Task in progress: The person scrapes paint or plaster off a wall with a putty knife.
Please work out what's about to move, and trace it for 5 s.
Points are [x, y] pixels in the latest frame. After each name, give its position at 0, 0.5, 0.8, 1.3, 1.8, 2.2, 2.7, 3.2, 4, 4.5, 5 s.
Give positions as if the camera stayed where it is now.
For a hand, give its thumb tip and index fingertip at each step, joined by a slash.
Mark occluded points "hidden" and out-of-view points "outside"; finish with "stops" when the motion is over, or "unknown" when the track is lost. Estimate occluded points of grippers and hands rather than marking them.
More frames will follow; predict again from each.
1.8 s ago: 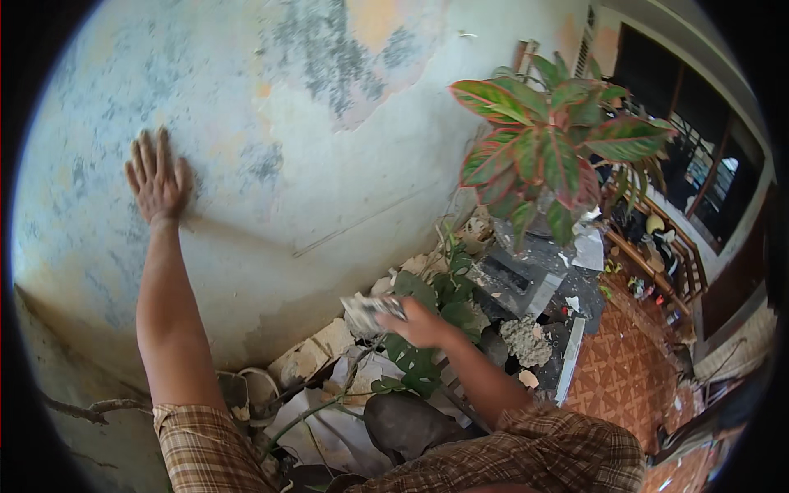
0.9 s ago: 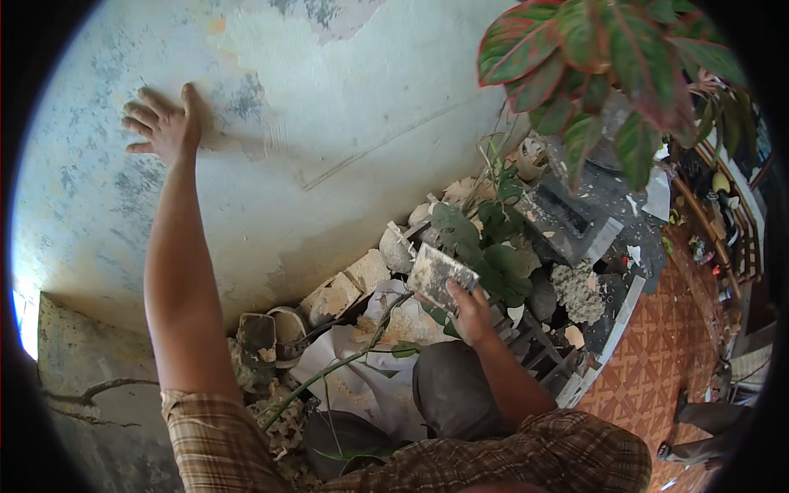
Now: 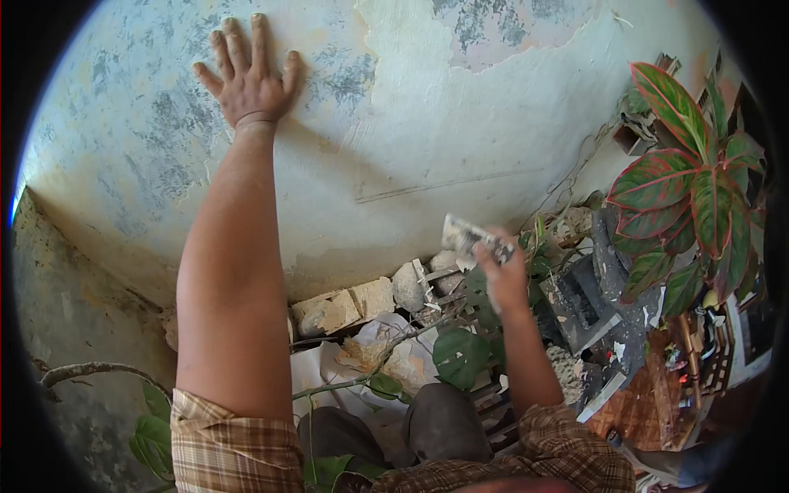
paint-stained rectangular metal scraper blade: [476, 242] [498, 50] [491, 50] [499, 38] [481, 57] [502, 61] [488, 65] [491, 72] [488, 61] [499, 63] [433, 240]
right hand: [476, 244]/[476, 237] [494, 47]/[505, 41] [468, 39]/[516, 37] [468, 30]/[515, 31] [462, 48]/[505, 47] [474, 52]/[516, 52] [465, 54]/[507, 48] [468, 63]/[508, 58] [471, 57]/[500, 35] [478, 60]/[506, 42] [429, 242]/[436, 240]

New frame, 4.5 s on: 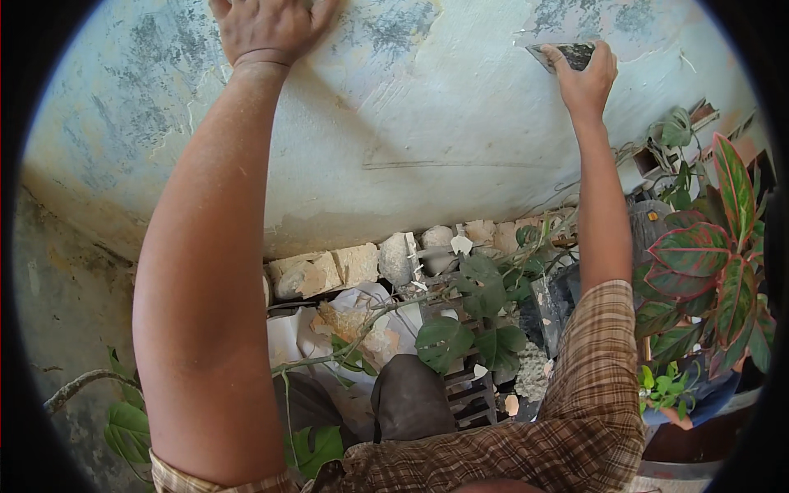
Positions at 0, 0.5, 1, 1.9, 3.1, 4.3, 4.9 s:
paint-stained rectangular metal scraper blade: [565, 57] [458, 236] [302, 327] [251, 28] [243, 32] [233, 43] [235, 45]
left hand: outside outside [325, 351]/[306, 285] [251, 37]/[251, 22] [251, 32]/[241, 23] [240, 54]/[236, 47] [245, 51]/[245, 49]
right hand: [544, 46]/[579, 39] [454, 238]/[460, 235] [315, 348]/[312, 254] [496, 12]/outside stops

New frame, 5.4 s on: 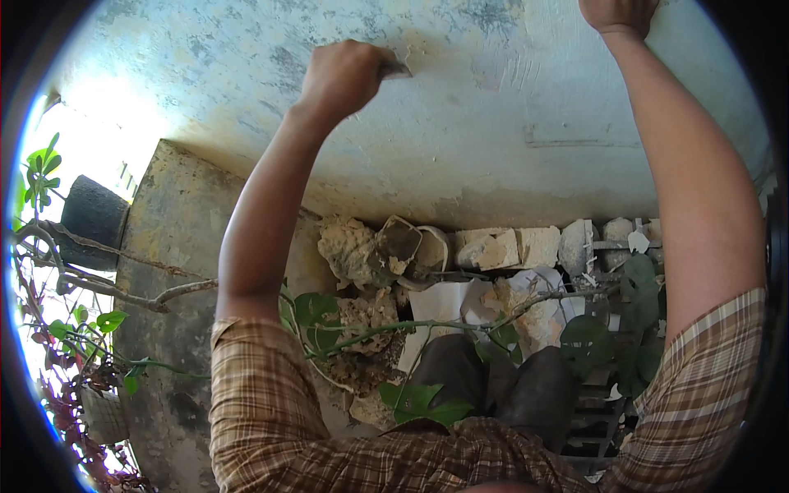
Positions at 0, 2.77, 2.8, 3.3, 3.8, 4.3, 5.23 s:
paint-stained rectangular metal scraper blade: [390, 67] [425, 233] [456, 247] [410, 144] [417, 32] [401, 36] [392, 392]
left hand: [376, 58]/[378, 57] [427, 234]/[427, 217] [437, 239]/[442, 224] [417, 148]/[406, 136] [445, 24]/[395, 42] [419, 35]/[362, 49] [386, 392]/[401, 377]

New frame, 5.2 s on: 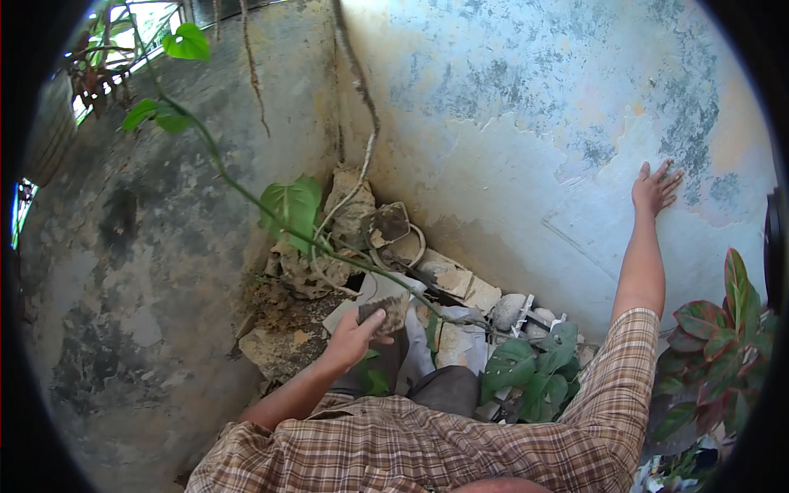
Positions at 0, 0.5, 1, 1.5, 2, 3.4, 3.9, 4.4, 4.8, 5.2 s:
paint-stained rectangular metal scraper blade: [383, 316] [385, 314] [456, 364] [495, 419] [512, 465] [589, 178] [602, 181] [589, 181] [587, 177] [596, 178]
left hand: [383, 312]/[396, 307] [381, 318]/[391, 307] [426, 367]/[436, 349] [501, 139]/[499, 118] [544, 65]/[522, 30] [521, 71]/[516, 38] unknown
right hand: [646, 161]/[671, 158] [434, 339]/[454, 278] [456, 371]/[461, 356] [499, 424]/[508, 426] [514, 468]/[535, 463] [587, 170]/[609, 175] [590, 169]/[611, 174] [584, 173]/[603, 174] [591, 170]/[611, 174] [591, 168]/[610, 174]

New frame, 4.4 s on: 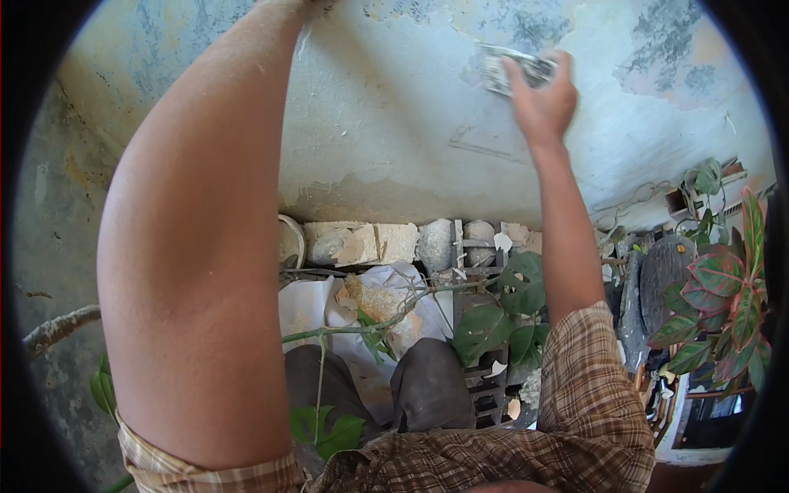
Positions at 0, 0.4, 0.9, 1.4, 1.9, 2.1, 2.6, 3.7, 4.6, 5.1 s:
paint-stained rectangular metal scraper blade: [518, 71] [513, 67] [531, 67] [530, 59] [529, 61] [532, 59] [482, 59] [505, 69] [502, 60] [541, 66]
right hand: [507, 62]/[539, 59] [521, 55]/[554, 58] [522, 53]/[553, 59] [515, 46]/[549, 49] [509, 50]/[541, 48] [502, 48]/[536, 43] [478, 54]/[504, 42] [503, 60]/[525, 52] [493, 53]/[521, 43] [540, 57]/[570, 61]

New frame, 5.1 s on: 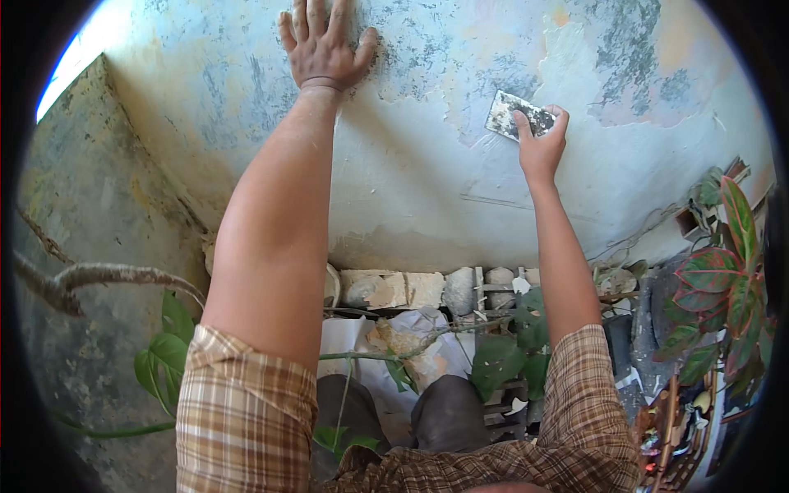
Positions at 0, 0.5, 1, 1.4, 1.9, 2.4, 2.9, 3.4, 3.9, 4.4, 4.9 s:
paint-stained rectangular metal scraper blade: [519, 118] [485, 100] [490, 93] [458, 94] [452, 93] [461, 91] [454, 95] [428, 363] [506, 381] [415, 416] [346, 425]
right hand: [516, 111]/[543, 108] [477, 95]/[501, 90] [477, 86]/[499, 79] [471, 83]/[482, 68] [454, 84]/[453, 66] [474, 83]/[481, 70] [465, 89]/[463, 71] [438, 359]/[450, 350] [512, 390]/[521, 374] [409, 430]/[418, 408] [501, 247]/[510, 214]

